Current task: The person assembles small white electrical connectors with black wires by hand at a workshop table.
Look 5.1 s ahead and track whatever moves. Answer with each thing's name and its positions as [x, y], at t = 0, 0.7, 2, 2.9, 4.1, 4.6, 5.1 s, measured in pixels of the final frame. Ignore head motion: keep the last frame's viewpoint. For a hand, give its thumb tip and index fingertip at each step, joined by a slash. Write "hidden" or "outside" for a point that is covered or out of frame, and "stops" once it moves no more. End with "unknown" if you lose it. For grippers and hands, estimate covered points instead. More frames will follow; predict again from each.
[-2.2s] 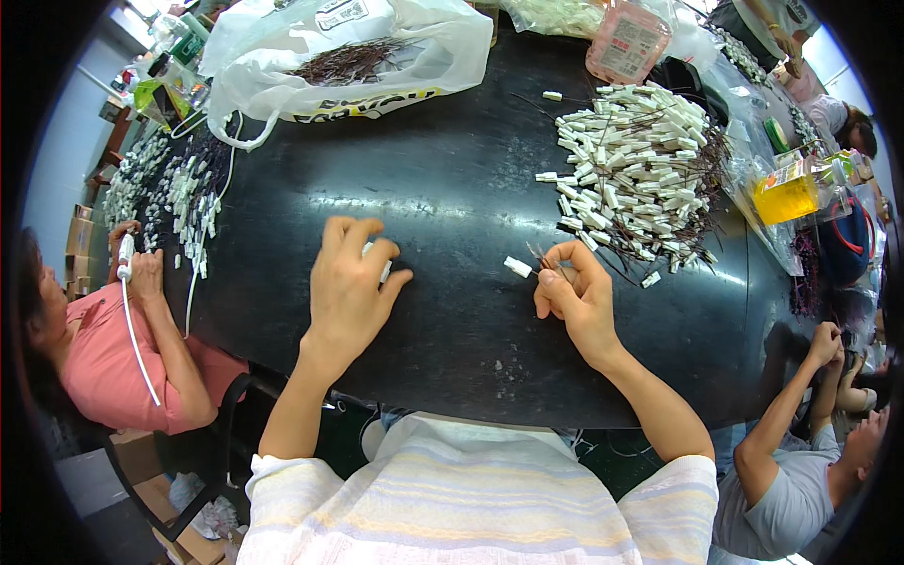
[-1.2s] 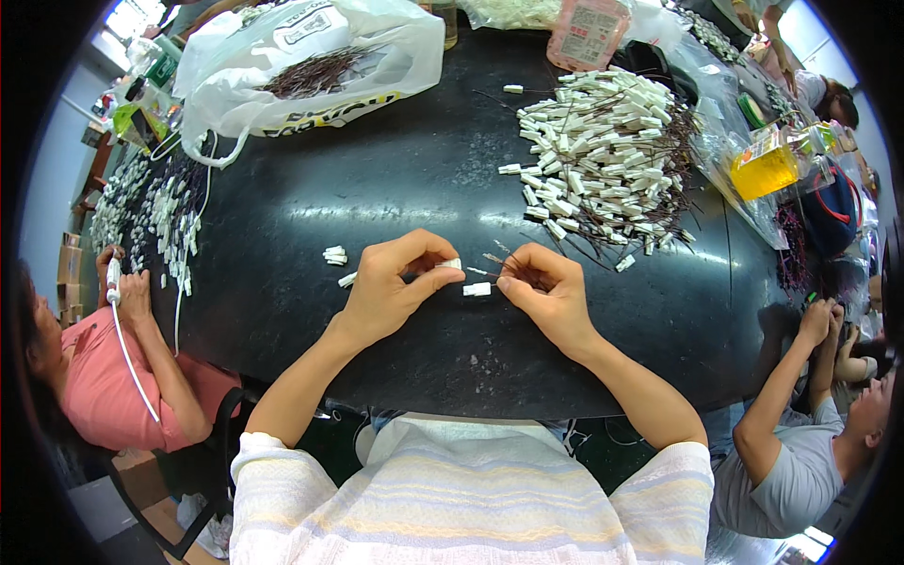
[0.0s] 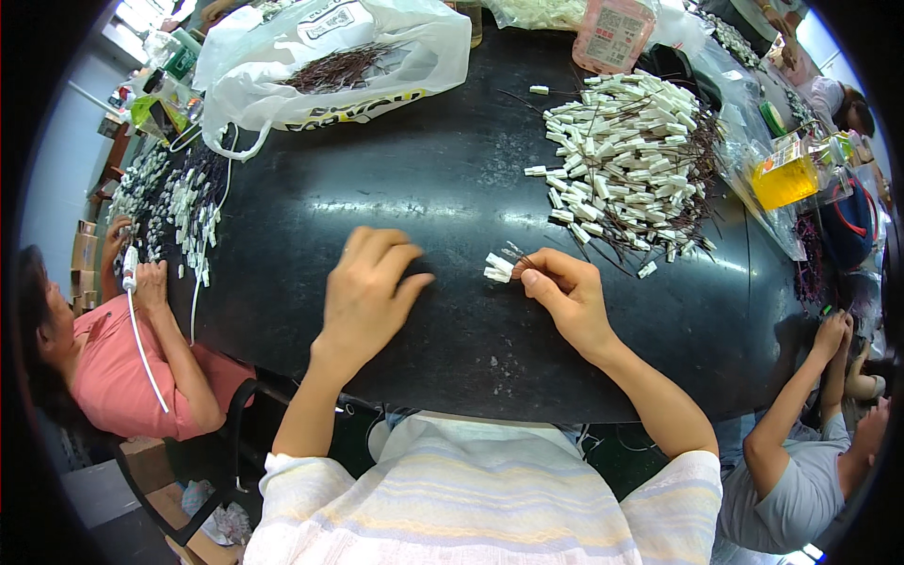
small bunch of brown wires: [523, 264] [520, 275] [515, 276] [516, 265] [514, 271] [562, 253] [535, 270]
small white connector: [499, 263] [492, 274] [494, 287] hidden hidden hidden hidden
small white connector: [422, 270] [487, 255] [501, 273] hidden hidden hidden hidden
small cluster of white connectors: [354, 254] [354, 254] [354, 254] [454, 246] [506, 275] [512, 252] [503, 252]
left hand: [425, 278]/[424, 254] [470, 244]/[475, 237] [485, 269]/[492, 258] [447, 258]/[448, 239] [483, 280]/[493, 272] [507, 261]/[505, 237] [490, 254]/[498, 252]
right hand: [522, 278]/[518, 277] [521, 277]/[525, 276] [518, 276]/[520, 275] [517, 275]/[523, 276] [512, 284]/[516, 278] [564, 261]/[571, 259] [540, 276]/[544, 278]

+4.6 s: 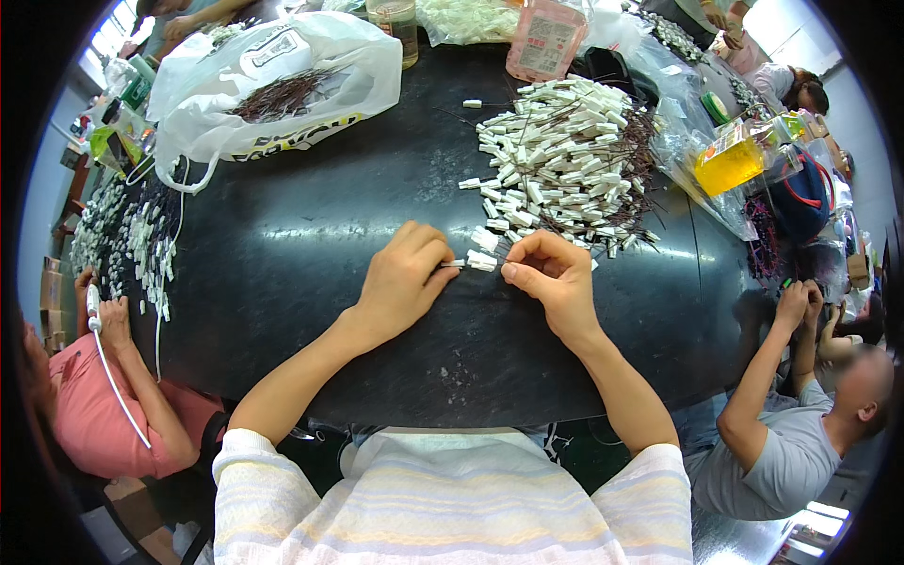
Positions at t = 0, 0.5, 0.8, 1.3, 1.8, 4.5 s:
small bunch of brown wires: [504, 260] [480, 279] [473, 290] [493, 274] [528, 243] hidden
small cluster of white connectors: [453, 263] [443, 265] [453, 284] hidden hidden hidden
left hand: [453, 273]/[449, 250] [434, 267]/[443, 264] [443, 283]/[452, 274] [408, 228]/[422, 224] [405, 220]/[417, 219] unknown
right hand: [507, 267]/[514, 265] [486, 285]/[490, 286] [480, 292]/[484, 294] [500, 274]/[497, 278] [545, 237]/[534, 235] [523, 292]/[517, 285]

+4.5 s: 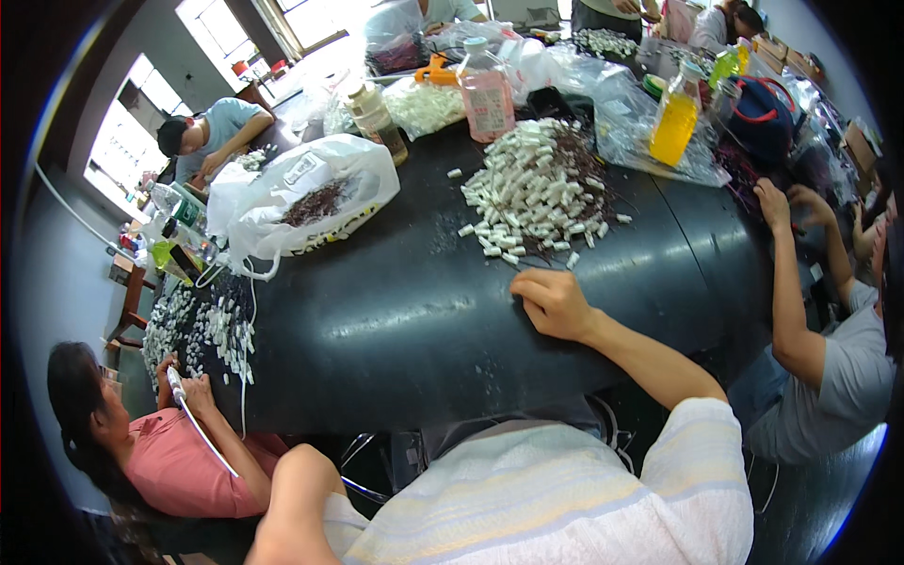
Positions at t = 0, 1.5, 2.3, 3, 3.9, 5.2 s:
printed white plastic bag of brown wires: [308, 198] [303, 210] [317, 209] [323, 192] [331, 187] [331, 187]
plain translucent bag of blue wires: [230, 196] [230, 196] [230, 196] [236, 194] [244, 211] [258, 215]
left hand: outside [367, 243]/[374, 230] [385, 243]/[388, 239] [266, 196]/[266, 198] [283, 239]/[272, 240] [284, 251]/[284, 263]
right hand: [526, 296]/[517, 290] [531, 310]/[516, 302] [335, 235]/[322, 221] [327, 226]/[317, 211] [261, 218]/[260, 219] [261, 218]/[260, 216]

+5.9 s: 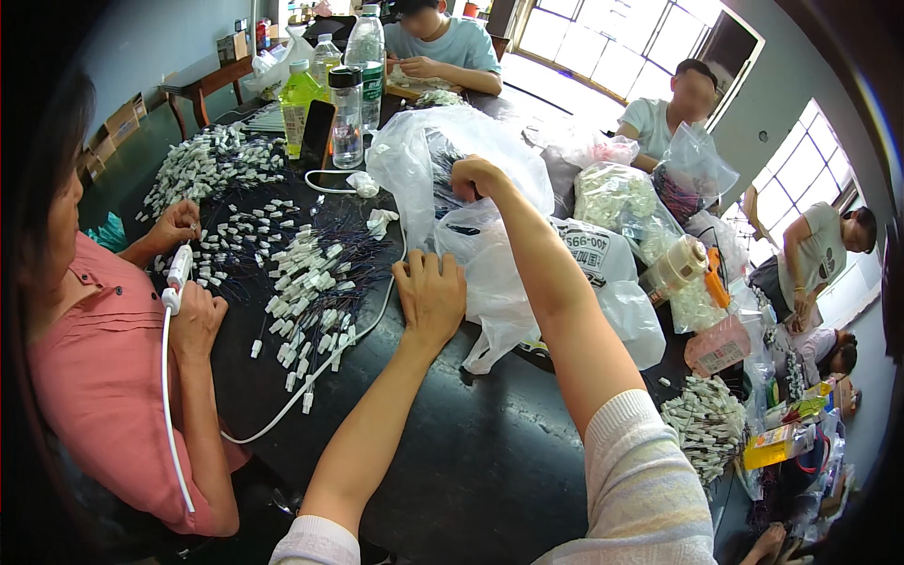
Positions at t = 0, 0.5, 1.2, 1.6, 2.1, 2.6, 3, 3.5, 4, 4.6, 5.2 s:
bundle of dark blue wires: [449, 175] [461, 172] [426, 175] [548, 293] [621, 440] [606, 466] [618, 469] [653, 461] [664, 445] [650, 449] [644, 450]
left hand: [459, 270]/[447, 266] [459, 270]/[444, 263] [453, 265]/[446, 253] [442, 251]/[446, 238] [648, 418]/[650, 414] [622, 439]/[621, 437] [577, 346]/[579, 345] [557, 340]/[563, 335] [629, 427]/[653, 428] [627, 427]/[648, 424] [620, 427]/[637, 423]
right hand: [456, 183]/[452, 184] [459, 171]/[465, 164] [420, 165]/[415, 161] [547, 295]/[533, 283] [613, 451]/[606, 443] [610, 472]/[604, 472] [597, 473]/[597, 475] [654, 440]/[643, 465] [669, 434]/[661, 444] [645, 451]/[661, 430] [639, 441]/[639, 440]

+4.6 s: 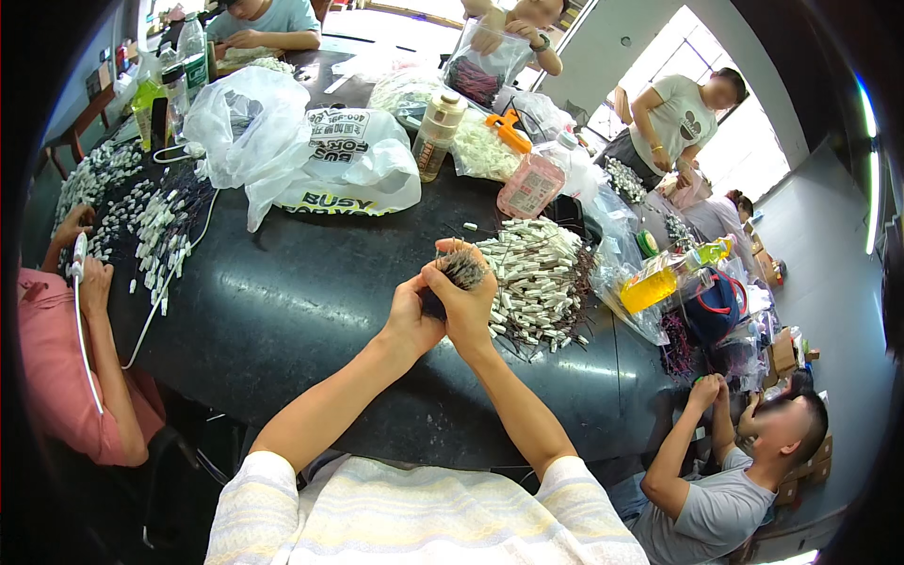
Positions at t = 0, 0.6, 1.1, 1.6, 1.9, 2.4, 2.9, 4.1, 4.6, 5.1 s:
bundle of dark blue wires: [452, 280] [448, 282] [450, 294] [437, 301] [429, 304] [418, 310] [440, 277] [580, 313] [590, 241] [555, 238]
pile of white connectors with brown wires: [537, 281] [537, 281] [537, 281] [537, 281] [537, 281] [537, 281] [537, 281] [537, 281] [518, 289] [502, 298]
left hand: [432, 269]/[453, 261] [422, 270]/[437, 261] [392, 262]/[421, 262] [468, 299]/[483, 266] [459, 325]/[464, 299] [359, 247]/[376, 253] [328, 243]/[341, 246] [487, 342]/[488, 320] [515, 235]/[520, 224] [485, 248]/[489, 234]
right hand: [426, 269]/[439, 248] [422, 265]/[426, 266] [423, 278]/[425, 288] [406, 308]/[411, 308] [402, 312]/[413, 290] [423, 313]/[427, 306] [433, 298]/[444, 290] [579, 295]/[548, 293] [576, 230]/[569, 232] [538, 229]/[534, 232]

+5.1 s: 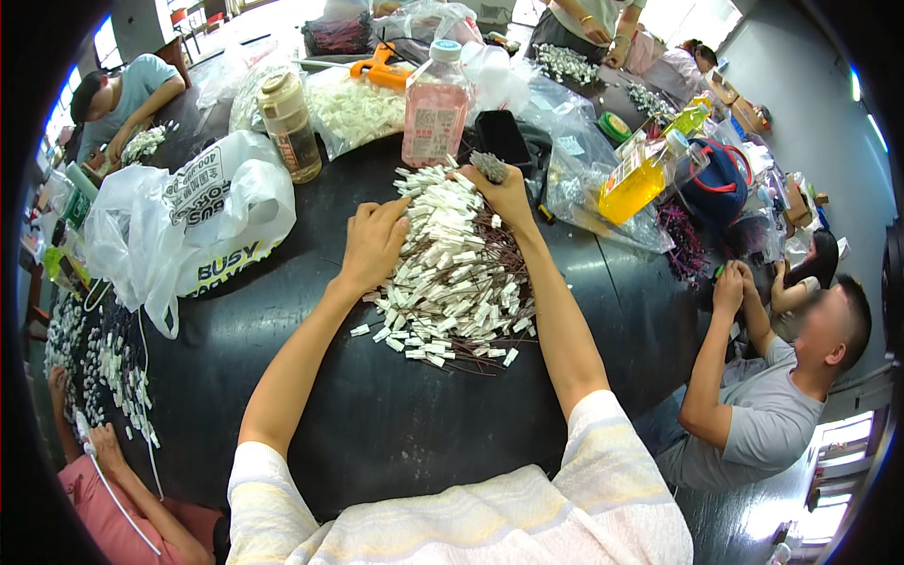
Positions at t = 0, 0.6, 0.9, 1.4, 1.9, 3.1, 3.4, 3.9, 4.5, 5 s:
bundle of dark blue wires: [490, 172] [519, 167] [572, 278] [485, 293] [512, 315] [494, 214] [563, 221] [403, 416] [407, 366] [425, 363]
pile of white connectors with brown wires: [452, 268] [413, 299] [406, 293] [378, 291] [370, 290] [399, 282] [428, 276] stops
white connector with a brown wire: hidden hidden hidden hidden hidden hidden hidden hidden [348, 353] [361, 379]
left hand: [405, 224]/[406, 202] [372, 329]/[364, 281] [440, 405]/[462, 360] [389, 371]/[401, 343] [423, 385]/[430, 372] [349, 248]/[335, 225] [397, 237]/[384, 215] [324, 186]/[321, 171] [334, 352]/[346, 337] [356, 384]/[358, 370]
right hand: [463, 171]/[462, 175] [490, 166]/[469, 166] [547, 261]/[538, 254] [459, 279]/[455, 265] [487, 308]/[493, 332] [470, 211]/[476, 208] [528, 218]/[526, 221] [409, 403]/[379, 393] [399, 386]/[400, 381] [398, 382]/[400, 376]

